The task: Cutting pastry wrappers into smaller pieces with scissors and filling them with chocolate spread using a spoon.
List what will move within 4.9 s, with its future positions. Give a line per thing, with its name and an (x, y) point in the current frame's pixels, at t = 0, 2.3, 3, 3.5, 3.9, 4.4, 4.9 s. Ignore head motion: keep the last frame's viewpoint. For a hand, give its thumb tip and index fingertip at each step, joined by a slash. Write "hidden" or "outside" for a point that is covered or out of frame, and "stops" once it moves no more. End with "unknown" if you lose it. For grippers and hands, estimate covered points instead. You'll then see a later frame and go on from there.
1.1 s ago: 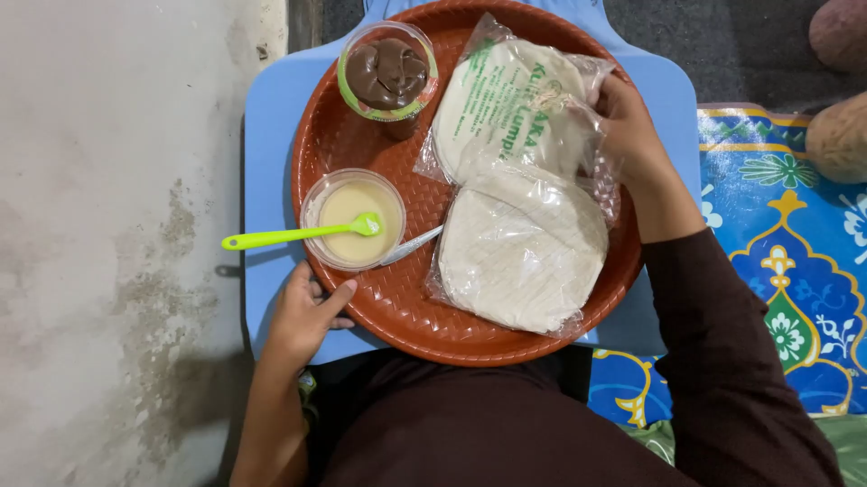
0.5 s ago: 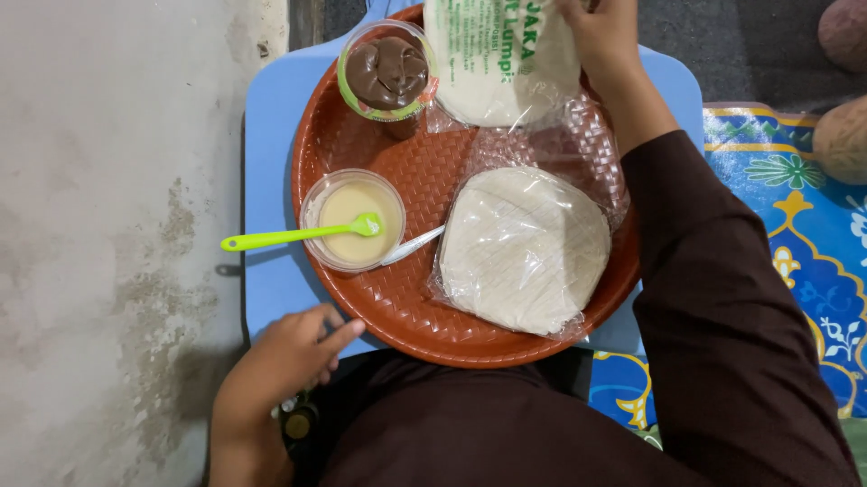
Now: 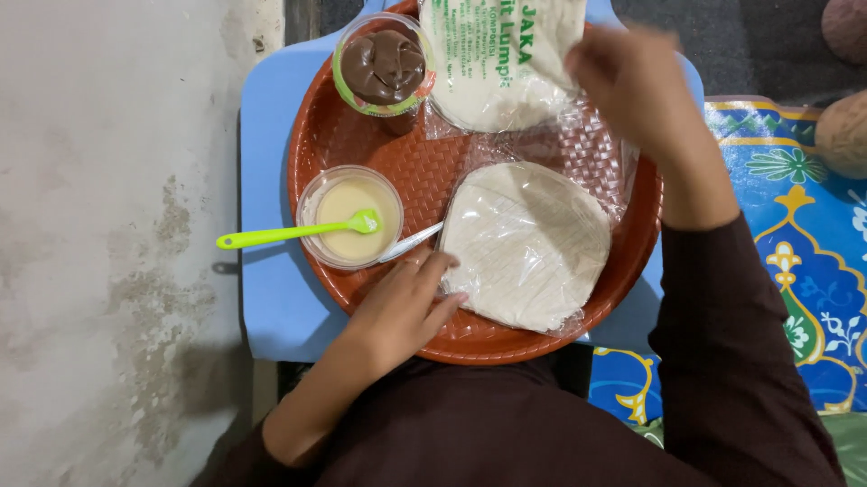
right hand: (576, 62)/(575, 55) (551, 166)/(544, 144) (561, 163)/(545, 149) (552, 168)/(541, 161) (554, 171)/(538, 164) (537, 183)/(518, 163) (548, 189)/(516, 166)

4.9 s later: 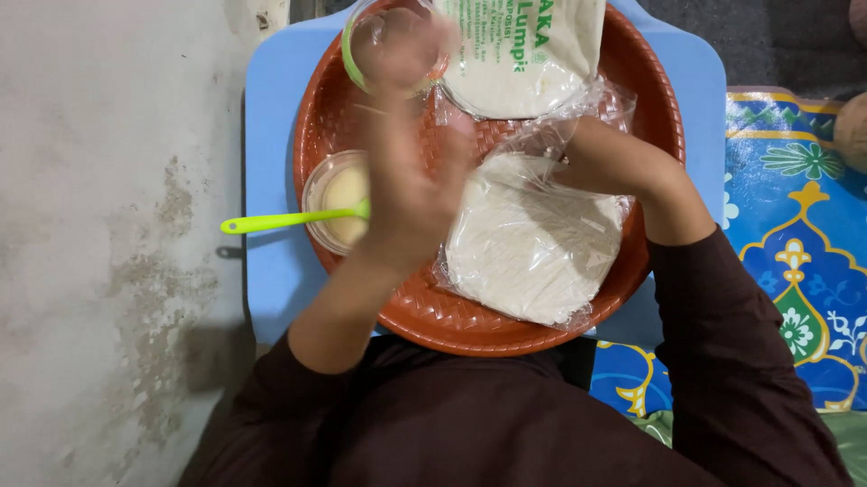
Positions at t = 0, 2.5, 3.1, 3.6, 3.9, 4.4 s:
clear plastic bag of pastry wrappers: (534, 237) (594, 75) (551, 66) (530, 58) stops
thin stack of round pastry wrappers: hidden (713, 206) (561, 246) (555, 224) (552, 230) (543, 227)
metal spoon: (405, 231) (405, 231) (405, 231) (405, 231) (454, 214) (493, 145)
left hand: (453, 114)/(444, 59) (559, 34)/(584, 18) (584, 40)/(583, 33) (545, 267)/(546, 243) (524, 300)/(536, 282) (522, 299)/(534, 284)
right hand: (559, 180)/(527, 156) (818, 191)/(814, 159) (626, 248)/(617, 230) (581, 163)/(584, 155) (481, 192)/(467, 187) (510, 138)/(502, 136)

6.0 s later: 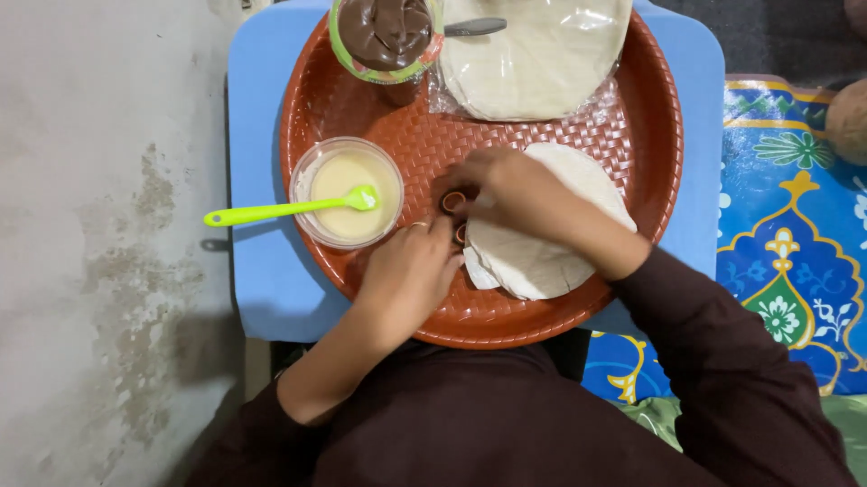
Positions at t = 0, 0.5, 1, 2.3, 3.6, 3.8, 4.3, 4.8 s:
thin stack of round pastry wrappers: (549, 223) (549, 223) (549, 223) (529, 186) (481, 190) (480, 192) (481, 194) (488, 190)
black and orange scissors: (461, 216) (451, 226) (542, 168) (615, 169) stops
clear batter tub with green brush: (347, 193) (339, 151) stops
left hand: (456, 261)/(438, 240) (425, 229)/(413, 214) (473, 221)/(451, 193) (490, 242)/(541, 218) (438, 257)/(446, 255) (448, 254)/(447, 252) (446, 273)/(443, 268) (467, 234)/(472, 229)
right hand: (471, 205)/(457, 176) (457, 214)/(454, 187) (590, 107)/(596, 95) (578, 191)/(589, 101) (524, 253)/(520, 248) (532, 247)/(531, 246) (533, 263)/(534, 253) (485, 279)/(489, 223)

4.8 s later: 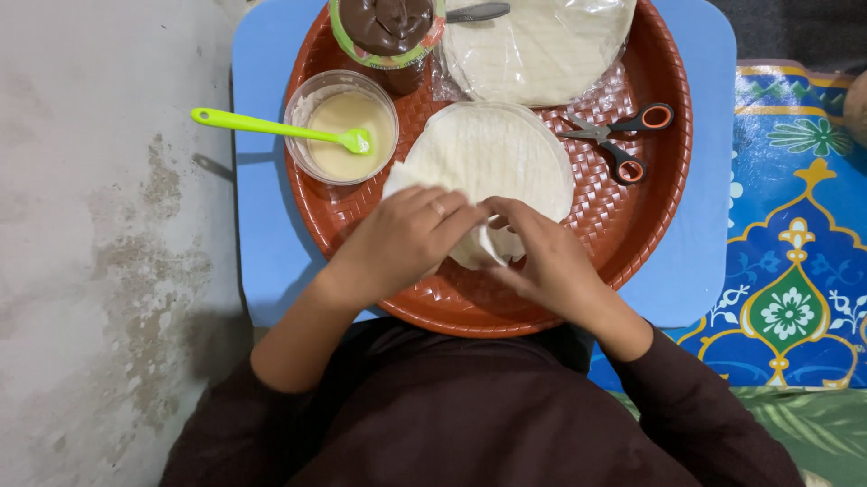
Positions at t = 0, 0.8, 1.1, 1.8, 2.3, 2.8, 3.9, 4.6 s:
thin stack of round pastry wrappers: (488, 176) (501, 191) (498, 184) (491, 187) stops
black and orange scissors: (611, 138) (611, 138) (611, 138) (596, 152) (599, 148) (643, 157) (554, 198) (549, 211)
left hand: (467, 220)/(471, 215) (459, 174)/(452, 121) (441, 190)/(461, 158) (448, 212)/(475, 161) (453, 203)/(481, 159) (447, 207)/(479, 156) (425, 207)/(472, 170) (420, 218)/(456, 207)
right hand: (484, 267)/(489, 211) (530, 147)/(530, 108) (533, 140)/(522, 111) (630, 174)/(628, 141) (621, 177)/(625, 146) (646, 190)/(667, 155) (566, 205)/(553, 178) (579, 213)/(551, 192)

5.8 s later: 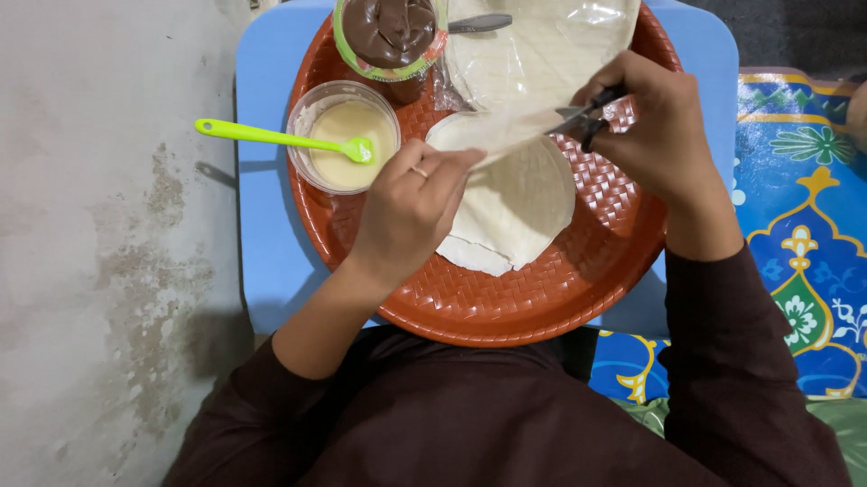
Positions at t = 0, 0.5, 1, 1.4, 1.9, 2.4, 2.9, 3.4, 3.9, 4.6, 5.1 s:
single round pastry wrapper: (504, 133) (488, 165) (488, 175) (486, 190) (493, 187) (491, 171) (494, 173) (495, 166) stops
black and orange scissors: (585, 115) (579, 166) (541, 177) (548, 177) (606, 158) (579, 165) (571, 160) (578, 156) (586, 146) (575, 157) (579, 160)
left hand: (461, 175)/(477, 152) (443, 212)/(460, 208) (461, 222)/(468, 217) (469, 225)/(455, 182) (445, 185)/(464, 141) (479, 191)/(486, 150) (492, 172)/(494, 131) (497, 183)/(504, 138) (494, 191)/(502, 145) stops
right hand: (562, 136)/(578, 107) (587, 191)/(576, 155) (505, 196)/(529, 205) (510, 208)/(538, 200) (535, 201)/(582, 184) (535, 191)/(564, 179) (532, 186)/(536, 156) (540, 183)/(544, 151) (545, 172)/(550, 146) (535, 185)/(542, 151) (537, 189)/(544, 149)

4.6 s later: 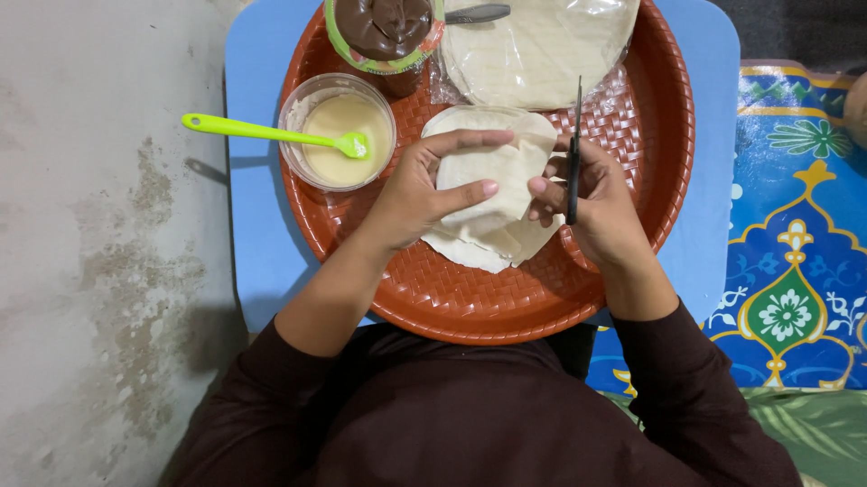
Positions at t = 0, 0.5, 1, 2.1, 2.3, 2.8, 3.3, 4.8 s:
black and orange scissors: (574, 153) (579, 156) (577, 155) (598, 209) (595, 222) (591, 222) (594, 211) (575, 227)
left hand: (500, 188)/(505, 133) (497, 190)/(504, 136) (494, 189)/(505, 131) (486, 198)/(499, 139) (487, 202)/(501, 141) (484, 222)/(507, 146) (487, 221)/(515, 155) (482, 225)/(510, 141)
right hand: (534, 181)/(540, 147) (536, 186)/(543, 146) (536, 186)/(544, 148) (591, 258)/(569, 198) (600, 264)/(576, 233) (600, 267)/(550, 227) (601, 258)/(560, 217) (589, 278)/(560, 247)

